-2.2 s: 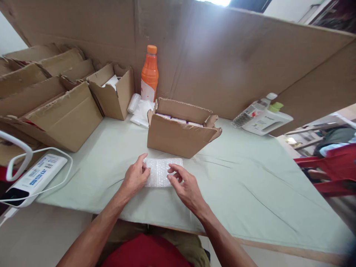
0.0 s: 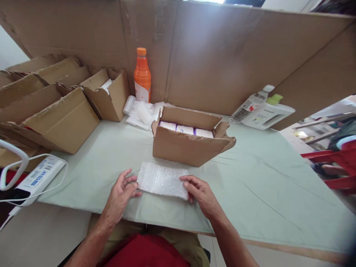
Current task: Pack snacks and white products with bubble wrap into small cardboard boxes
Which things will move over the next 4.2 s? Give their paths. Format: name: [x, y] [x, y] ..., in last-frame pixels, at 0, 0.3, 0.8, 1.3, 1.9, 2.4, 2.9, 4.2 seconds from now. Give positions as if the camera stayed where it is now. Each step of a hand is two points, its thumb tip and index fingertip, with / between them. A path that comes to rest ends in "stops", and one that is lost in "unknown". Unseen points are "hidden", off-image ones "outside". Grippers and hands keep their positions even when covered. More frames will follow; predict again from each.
folded bubble wrap sheet: [162, 180] [168, 183] [192, 134] [193, 132] [195, 129] [195, 129] [195, 129] hidden
cardboard box with white and purple packs: [189, 139] [189, 139] [189, 139] [189, 139] [189, 139] [212, 143] [220, 170] [327, 140]
left hand: [137, 179]/[131, 169] [149, 183]/[148, 174] [158, 148]/[163, 142] [190, 133]/[170, 140] [157, 125]/[157, 119] [185, 150]/[179, 141] [178, 162]/[173, 158] [212, 182]/[218, 177]
right hand: [183, 182]/[178, 180] [187, 186]/[183, 184] [230, 149]/[219, 141] [212, 140]/[205, 142] [259, 138]/[249, 137] [222, 161]/[226, 159] unknown

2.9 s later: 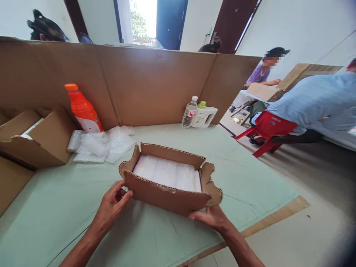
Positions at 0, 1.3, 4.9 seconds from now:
cardboard box with white and purple packs: [169, 184] [219, 131] [219, 131]
left hand: [132, 191]/[130, 185] [176, 193]/[180, 185] [32, 139]/[33, 124]

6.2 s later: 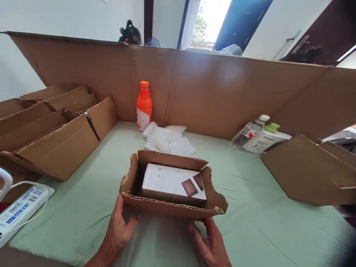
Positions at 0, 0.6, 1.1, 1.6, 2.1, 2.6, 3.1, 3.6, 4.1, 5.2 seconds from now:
cardboard box with white product carton: [171, 189] [154, 182] [139, 176] [158, 170] stops
bubble wrap strip: [182, 147] [184, 150] [193, 165] [210, 210] [205, 203] [199, 202] [198, 223] [197, 226] [199, 231] [187, 256]
right hand: [190, 223]/[190, 206] [178, 167]/[174, 158] [200, 169]/[195, 169] [238, 209]/[228, 203] [218, 198]/[212, 185] [213, 240]/[206, 237] outside outside/[204, 265] outside/[202, 260] outside/[192, 255]

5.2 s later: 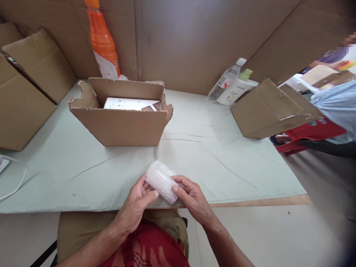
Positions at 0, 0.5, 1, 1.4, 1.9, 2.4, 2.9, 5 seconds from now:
cardboard box with white product carton: [125, 113] [125, 113] [125, 113] [133, 117] [135, 120] [135, 120] [130, 115] outside
bubble wrap strip: [162, 182] [160, 187] [159, 182] [103, 80] [100, 104] [93, 99] [93, 99] hidden
left hand: [159, 188]/[155, 171] [157, 188]/[158, 176] [143, 171]/[145, 168] [114, 149]/[110, 138] [114, 153]/[115, 143] [107, 152]/[106, 140] [106, 127]/[103, 118] [185, 178]/[190, 174]
right hand: [172, 185]/[166, 181] [168, 189]/[167, 179] [174, 179]/[171, 169] [117, 65]/[119, 69] [98, 92]/[98, 97] [103, 79]/[104, 84] [152, 127]/[156, 123] [297, 180]/[320, 183]

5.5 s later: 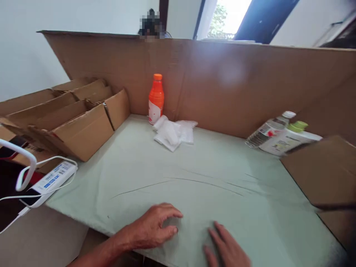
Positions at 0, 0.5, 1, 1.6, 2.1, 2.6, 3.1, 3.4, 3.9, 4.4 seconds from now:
cardboard box with red snack packets: [78, 132] [81, 131] [142, 156] [158, 168] [136, 150] [138, 149] [137, 148] [145, 141] stops
bubble wrap strip with curled end: [169, 136] [169, 136] [169, 136] [169, 136] [178, 135] [196, 148] [209, 156] [209, 156] [216, 157] [200, 205]
left hand: [172, 228]/[185, 217] [75, 123]/[71, 110] [120, 167]/[135, 154] [135, 179]/[131, 166] [126, 165]/[119, 157] [129, 167]/[120, 159] [127, 167]/[117, 157] [133, 161]/[126, 153] [134, 177]/[122, 163] [169, 236]/[180, 211]

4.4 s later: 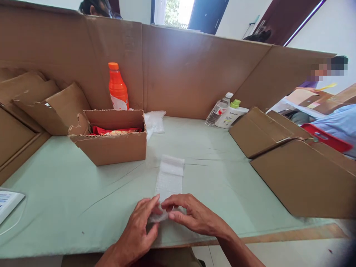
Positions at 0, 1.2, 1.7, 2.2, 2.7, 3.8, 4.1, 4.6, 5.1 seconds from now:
bubble wrap strip with curled end: [169, 185] [169, 201] [174, 194] [179, 184] [176, 185] [171, 197] [171, 195] [170, 203] [161, 207]
left hand: [153, 221]/[158, 196] [151, 227]/[159, 224] [158, 208]/[165, 202] [163, 187]/[169, 177] [156, 210]/[165, 198] [156, 207]/[163, 193] [159, 201]/[162, 187] [154, 205]/[156, 189] [152, 213]/[143, 189]
right hand: [170, 210]/[161, 205] [172, 175]/[171, 163] [184, 185]/[180, 176] [175, 222]/[172, 208] [177, 209]/[171, 205] [180, 211]/[175, 203] [177, 213]/[172, 202] [178, 217]/[176, 202] [170, 214]/[166, 202]

